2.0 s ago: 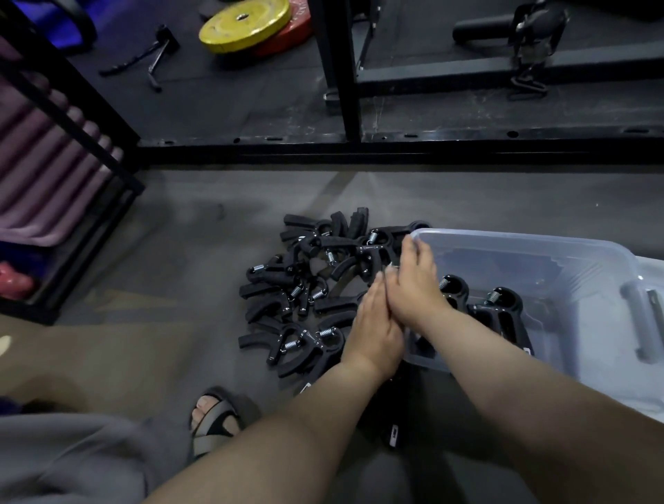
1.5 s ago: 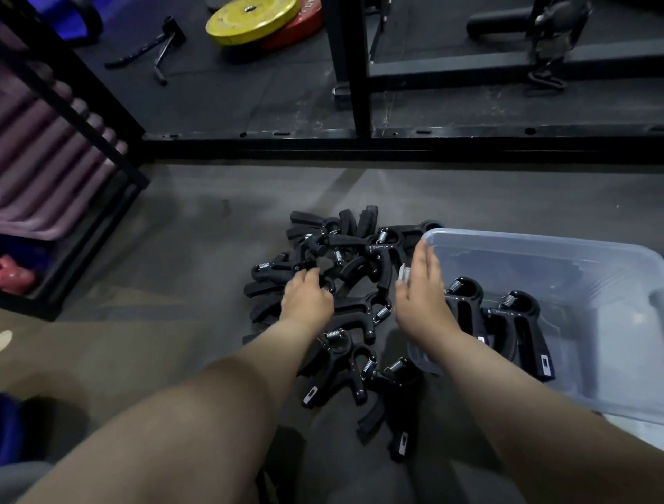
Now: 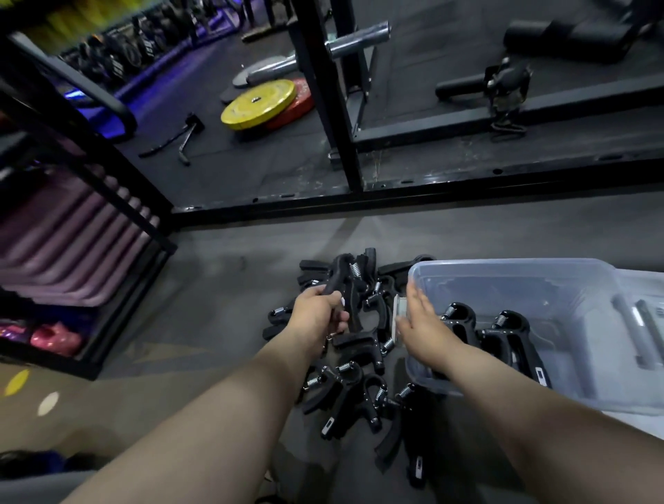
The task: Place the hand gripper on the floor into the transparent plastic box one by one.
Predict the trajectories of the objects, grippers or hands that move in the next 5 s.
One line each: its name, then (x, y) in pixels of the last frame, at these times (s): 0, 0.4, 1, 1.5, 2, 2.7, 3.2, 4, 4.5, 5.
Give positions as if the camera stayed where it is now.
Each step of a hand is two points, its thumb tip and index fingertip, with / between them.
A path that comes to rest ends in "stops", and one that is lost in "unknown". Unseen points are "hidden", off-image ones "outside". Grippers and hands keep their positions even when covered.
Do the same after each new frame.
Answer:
black hand gripper: (341, 286) (424, 295) (539, 327) (522, 334) (506, 339) (507, 340) (508, 339) (508, 332) stops
black hand gripper: (338, 392) (338, 392) (338, 392) (338, 392) (338, 392) (338, 392) (338, 392) (338, 389) (333, 336) (392, 283)
left hand: (338, 298)/(337, 292) (417, 324)/(413, 301) (426, 335)/(426, 304) (418, 332)/(408, 288) (419, 334)/(408, 289) (421, 337)/(408, 290) (423, 338)/(408, 289) (335, 397)/(320, 392) (330, 336)/(336, 357) (393, 292)/(395, 301)
right hand: (398, 316)/(409, 280) (431, 275)/(411, 287) (536, 329)/(544, 315) (526, 328)/(529, 324) (517, 344)/(519, 340) (532, 360)/(543, 343) (526, 349)/(557, 337) (395, 315)/(414, 278) (394, 316)/(413, 276) (431, 284)/(419, 289)

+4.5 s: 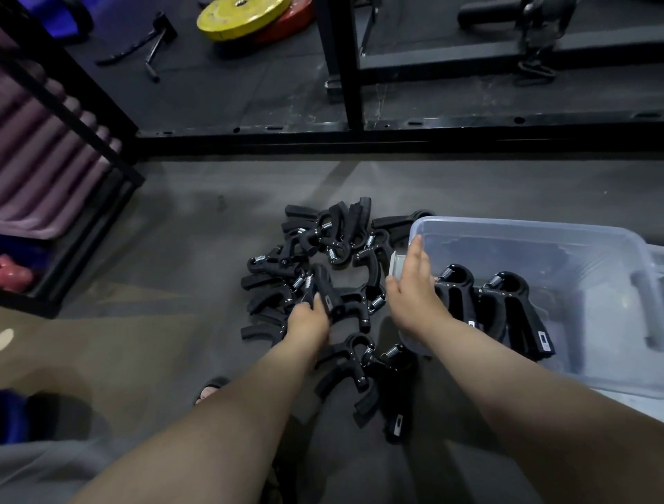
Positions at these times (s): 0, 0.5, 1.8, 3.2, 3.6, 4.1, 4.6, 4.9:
black hand gripper: (320, 291) (394, 238) (458, 298) (449, 294) (456, 297) stops
black hand gripper: (294, 247) (294, 247) (294, 247) (294, 247) (294, 247) (295, 247) (294, 252) (272, 232)
left hand: (317, 291)/(321, 314) (396, 248)/(395, 259) (410, 301)/(417, 252) (411, 302)/(415, 252) (403, 295)/(400, 259) (290, 252)/(285, 244) (283, 246)/(280, 249) (251, 228)/(267, 244)
right hand: (391, 275)/(418, 232) (440, 243)/(424, 248) (500, 298)/(494, 301) (468, 306)/(477, 294) (428, 247)/(440, 243) (390, 264)/(417, 225) stops

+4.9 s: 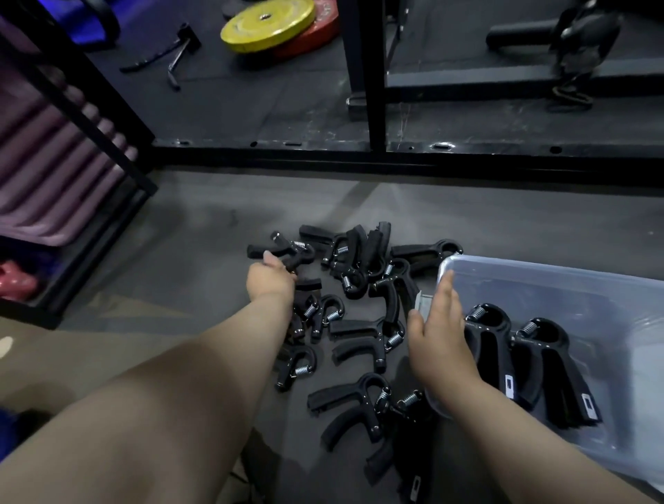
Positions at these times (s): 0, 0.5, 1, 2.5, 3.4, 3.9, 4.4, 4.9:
black hand gripper: (284, 254) (368, 242) (545, 291) (530, 352) (541, 357) (557, 360) stops
left hand: (263, 253)/(279, 270) (353, 267)/(367, 276) (519, 370)/(538, 366) (451, 349)/(453, 299) (443, 354)/(453, 300) (365, 337)/(362, 315) (414, 299)/(383, 287) (382, 296)/(380, 302)
right hand: (416, 308)/(450, 267) (431, 303)/(447, 274) (575, 315)/(559, 315) (569, 381)/(564, 368) (562, 330)/(577, 321) (426, 313)/(446, 266) stops

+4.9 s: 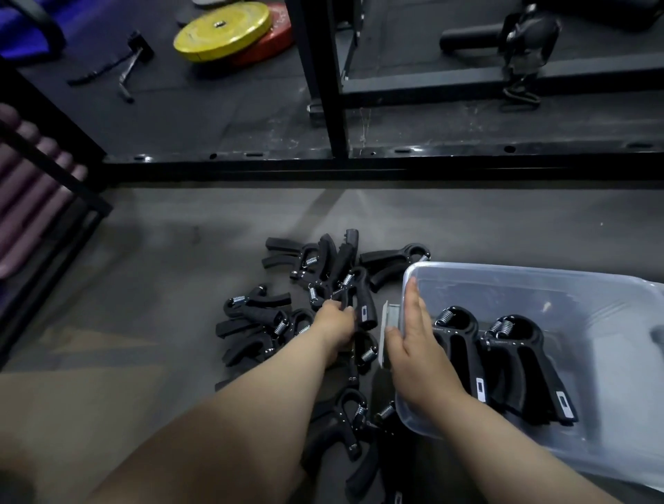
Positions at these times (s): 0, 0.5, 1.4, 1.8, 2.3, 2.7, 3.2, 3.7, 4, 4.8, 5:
black hand gripper: (355, 294) (380, 281) (465, 339) (457, 341) (449, 342) (445, 342) (459, 344) stops
black hand gripper: (254, 306) (254, 306) (254, 306) (254, 306) (254, 306) (254, 306) (254, 306) (252, 299) (267, 300) (340, 290) (389, 304)
left hand: (351, 307)/(351, 313) (367, 299)/(364, 285) (416, 377)/(413, 321) (418, 384)/(412, 322) (414, 377)/(412, 321) (417, 377)/(414, 322) (289, 337)/(284, 313) (278, 295)/(248, 311) (265, 316)/(265, 311) (353, 352)/(331, 313) (411, 366)/(362, 303)
right hand: (390, 323)/(410, 272) (418, 298)/(409, 288) (490, 352)/(491, 343) (480, 359)/(490, 342) (470, 363)/(477, 345) (464, 337)/(479, 324) (383, 329)/(403, 284) (380, 330)/(397, 284) (378, 330)/(394, 284) (387, 338)/(400, 291) (412, 320)/(399, 306)

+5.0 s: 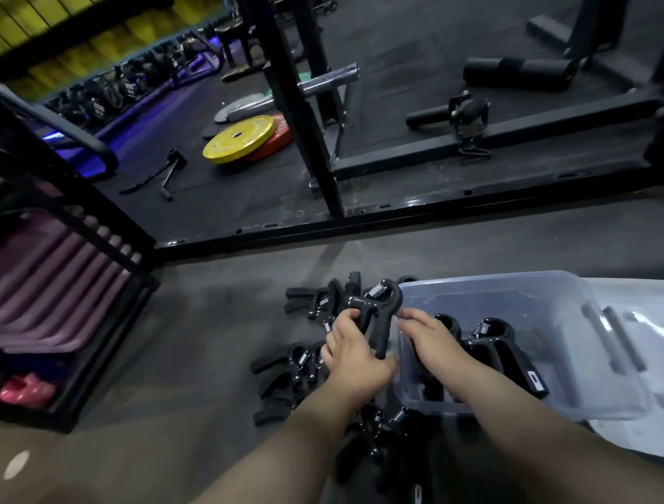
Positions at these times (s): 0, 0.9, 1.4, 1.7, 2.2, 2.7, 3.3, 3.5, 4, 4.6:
black hand gripper: (376, 310) (508, 342) (496, 349) (496, 347) (495, 349) (488, 341) (504, 347) stops
black hand gripper: (335, 312) (335, 312) (335, 312) (335, 312) (335, 312) (335, 312) (335, 312) (335, 312) (340, 303) (312, 288)
left hand: (398, 351)/(359, 313) (425, 362)/(428, 322) (405, 358)/(409, 316) (405, 359)/(409, 316) (406, 359)/(408, 317) (404, 366)/(411, 317) (321, 355)/(323, 345) (325, 331)/(326, 324) (350, 332)/(328, 304) (290, 274)/(296, 286)
right hand: (397, 322)/(387, 314) (518, 338)/(527, 336) (517, 351)/(518, 346) (520, 347)/(517, 344) (515, 346)/(516, 344) (490, 333)/(499, 320) (381, 335)/(399, 297) stops

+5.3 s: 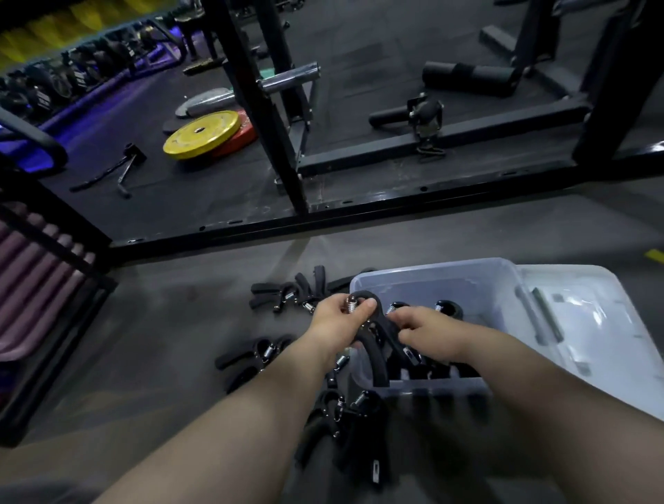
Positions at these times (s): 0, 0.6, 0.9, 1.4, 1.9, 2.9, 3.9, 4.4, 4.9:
black hand gripper: (376, 330) (400, 316) (395, 326) (393, 326) (386, 327) (398, 323) stops
black hand gripper: (246, 360) (246, 360) (246, 360) (246, 360) (246, 360) (252, 367) (309, 297) (413, 301) (442, 325)
left hand: (374, 301)/(369, 308) (361, 339)/(359, 310) (358, 347)/(359, 310) (359, 345)/(359, 309) (361, 347)/(360, 312) (263, 378)/(249, 369) (300, 301)/(319, 309) (391, 322)/(397, 315) (383, 349)/(381, 318)
right hand: (401, 337)/(382, 333) (422, 322)/(426, 322) (413, 335)/(424, 325) (403, 331)/(418, 327) (391, 325)/(403, 308) (341, 330)/(356, 294) (351, 317)/(353, 307) (437, 313)/(440, 310) (470, 334)/(474, 325)

